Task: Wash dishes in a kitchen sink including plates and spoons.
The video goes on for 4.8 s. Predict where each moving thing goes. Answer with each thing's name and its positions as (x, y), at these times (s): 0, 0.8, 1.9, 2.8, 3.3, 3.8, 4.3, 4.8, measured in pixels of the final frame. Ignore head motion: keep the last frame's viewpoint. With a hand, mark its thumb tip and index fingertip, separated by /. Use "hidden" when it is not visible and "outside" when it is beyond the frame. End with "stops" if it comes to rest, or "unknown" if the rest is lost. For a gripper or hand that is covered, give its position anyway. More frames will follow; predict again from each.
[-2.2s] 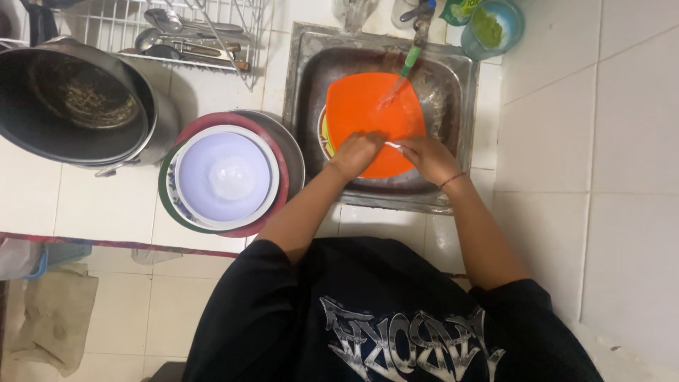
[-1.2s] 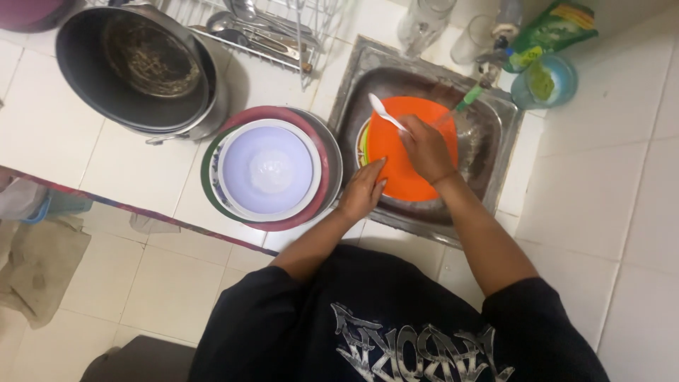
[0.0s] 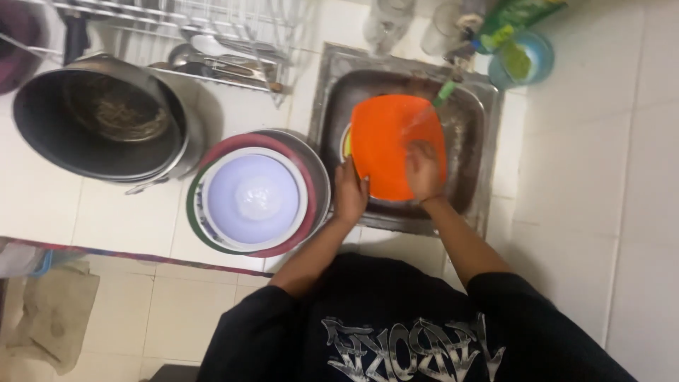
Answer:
orange plastic plate: (397, 146) (416, 140) (429, 159) (414, 144) (425, 156) (429, 162) (422, 160) (411, 152)
left hand: (365, 177)/(352, 155) (368, 166)/(362, 156) (377, 139)/(388, 144) (358, 130)/(368, 132) (371, 135)/(379, 136) (372, 140)/(380, 142) (366, 140)/(377, 143) (357, 138)/(370, 141)
right hand: (409, 154)/(407, 144) (465, 168)/(468, 162) (415, 138)/(444, 111) (390, 189)/(384, 158) (381, 180)/(382, 144) (386, 157)/(395, 122) (399, 147)/(405, 116) (415, 142)/(432, 113)

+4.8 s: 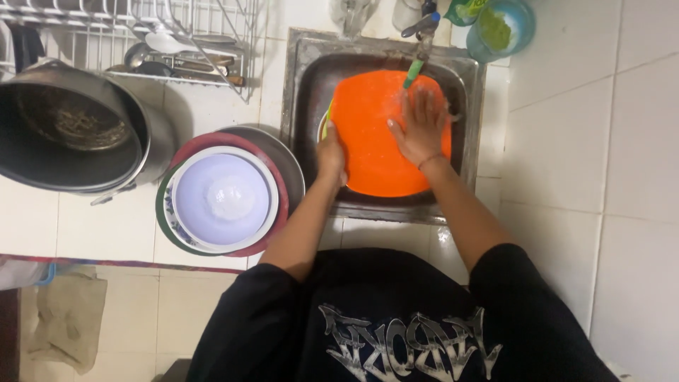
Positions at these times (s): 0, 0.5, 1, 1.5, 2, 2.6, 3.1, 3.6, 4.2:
orange plastic plate: (389, 134) (404, 136) (401, 135) (387, 130) (401, 124) (488, 140) (423, 132) (406, 124) (420, 131)
left hand: (330, 124)/(346, 126) (343, 122)/(356, 125) (339, 122)/(351, 123) (328, 120)/(343, 123) (336, 109)/(348, 107) (400, 115)/(405, 127) (356, 110)/(370, 108) (340, 112)/(352, 106) (359, 97)/(363, 107)
right hand: (390, 123)/(405, 91) (357, 128)/(366, 95) (389, 115)/(407, 81) (394, 127)/(401, 95) (426, 130)/(440, 104) (540, 148)/(543, 130) (463, 184)/(451, 170) (446, 151)/(466, 136) (502, 141)/(474, 127)

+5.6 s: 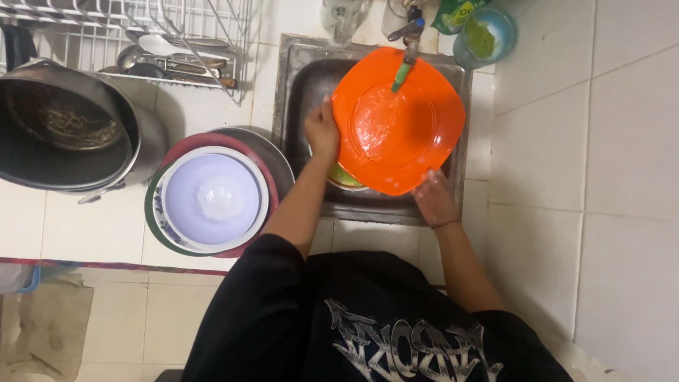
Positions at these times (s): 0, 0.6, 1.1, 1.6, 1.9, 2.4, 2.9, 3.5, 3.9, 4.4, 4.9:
orange plastic plate: (397, 121) (389, 127) (390, 121) (410, 107) (399, 113) (401, 122) (396, 119) (390, 119) (411, 108) (392, 132) (396, 125)
left hand: (325, 97)/(334, 115) (391, 89)/(368, 59) (409, 113)/(392, 77) (334, 109)/(331, 110) (328, 99)/(335, 116) (359, 67)/(351, 77) (403, 101)/(387, 67) (412, 107)/(393, 68) (364, 116)/(344, 100) (344, 86)/(338, 97) (411, 125)/(408, 89)
right hand: (431, 171)/(425, 152) (439, 152)/(436, 137) (438, 151)/(432, 136) (439, 158)/(428, 141) (414, 171)/(410, 154) (451, 146)/(437, 130) (438, 152)/(432, 134) (429, 156)/(422, 141) (441, 158)/(433, 139) (439, 154)/(424, 141) (443, 152)/(430, 138)

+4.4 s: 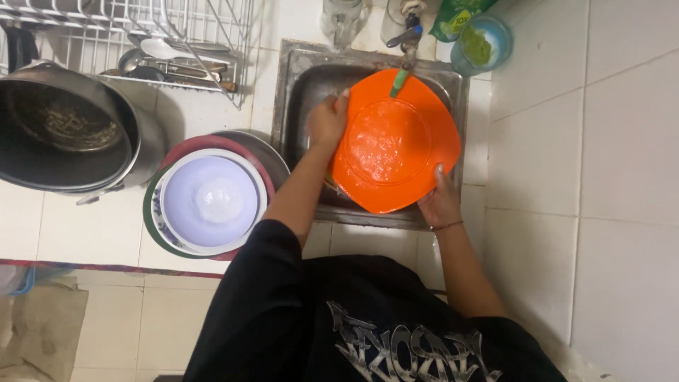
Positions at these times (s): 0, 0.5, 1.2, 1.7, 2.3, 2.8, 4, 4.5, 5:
orange plastic plate: (394, 140) (397, 133) (406, 149) (399, 156) (384, 129) (381, 145) (399, 147) (390, 143) (388, 136)
left hand: (347, 93)/(340, 104) (413, 134)/(410, 99) (367, 115)/(348, 107) (407, 120)/(391, 88) (417, 145)/(414, 109) (339, 93)/(342, 110) (342, 126)/(346, 144) (329, 131)/(343, 130) (326, 127)/(341, 125)
right hand: (440, 163)/(425, 150) (443, 162)/(431, 147) (456, 169)/(447, 153) (460, 156)/(441, 147) (439, 152)/(426, 140) (440, 141)/(420, 137) (358, 119)/(371, 90) (360, 145)/(375, 110) (360, 131)/(373, 100)

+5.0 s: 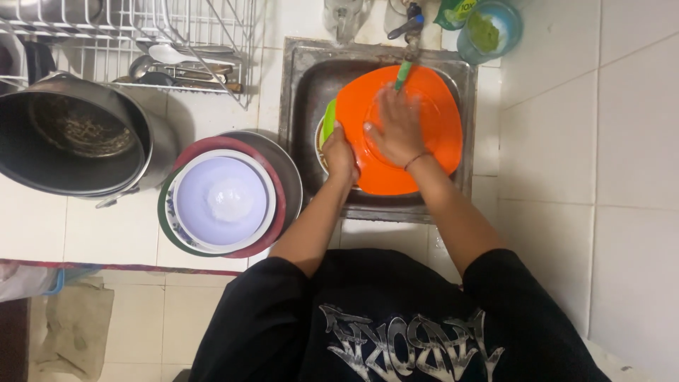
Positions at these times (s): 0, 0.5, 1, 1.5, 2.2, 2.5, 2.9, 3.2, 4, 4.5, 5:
orange plastic plate: (399, 129) (393, 128) (394, 127) (388, 127) (392, 128) (398, 129) (378, 125) (393, 136) (399, 132) (396, 146) (396, 141)
left hand: (336, 123)/(351, 120) (332, 121)/(345, 116) (333, 122)/(345, 116) (328, 123)/(336, 113) (332, 121)/(344, 115) (338, 122)/(352, 119) (319, 122)/(333, 117) (335, 128)/(350, 132) (333, 117)/(347, 121) (426, 112)/(407, 81) (428, 115)/(427, 82)
right hand: (370, 126)/(382, 93) (362, 131)/(368, 99) (365, 127)/(375, 94) (387, 124)/(400, 94) (369, 122)/(379, 88) (371, 117)/(382, 86) (387, 137)/(393, 106) (357, 123)/(361, 90) (450, 123)/(452, 103) (448, 129)/(436, 122) (456, 132)/(442, 121)

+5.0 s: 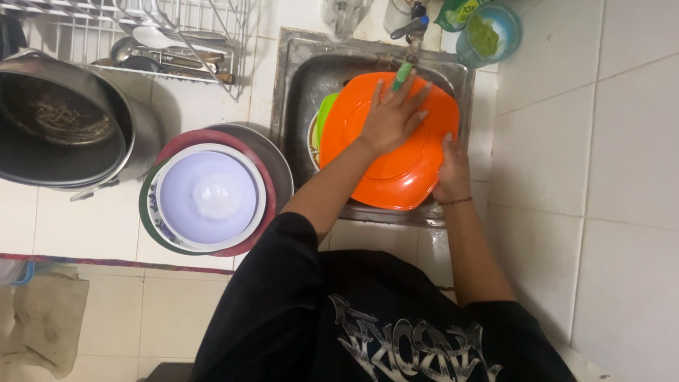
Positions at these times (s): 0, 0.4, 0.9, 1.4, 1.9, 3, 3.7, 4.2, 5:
orange plastic plate: (389, 140) (401, 123) (394, 122) (386, 123) (388, 124) (404, 120) (395, 126) (414, 108) (376, 130)
left hand: (422, 115)/(422, 82) (346, 107)/(325, 99) (337, 70)/(338, 88) (437, 135)/(426, 93) (421, 129)/(425, 93) (332, 94)/(343, 94) (413, 112)/(402, 76) (364, 119)/(338, 98) (307, 116)/(328, 124)
right hand: (450, 134)/(435, 122) (452, 154)/(441, 133) (464, 148)/(441, 137) (435, 147)/(424, 131) (436, 153)/(425, 139) (456, 154)/(439, 138) (445, 157)/(432, 142) (444, 157)/(433, 140) (423, 159)/(420, 145)

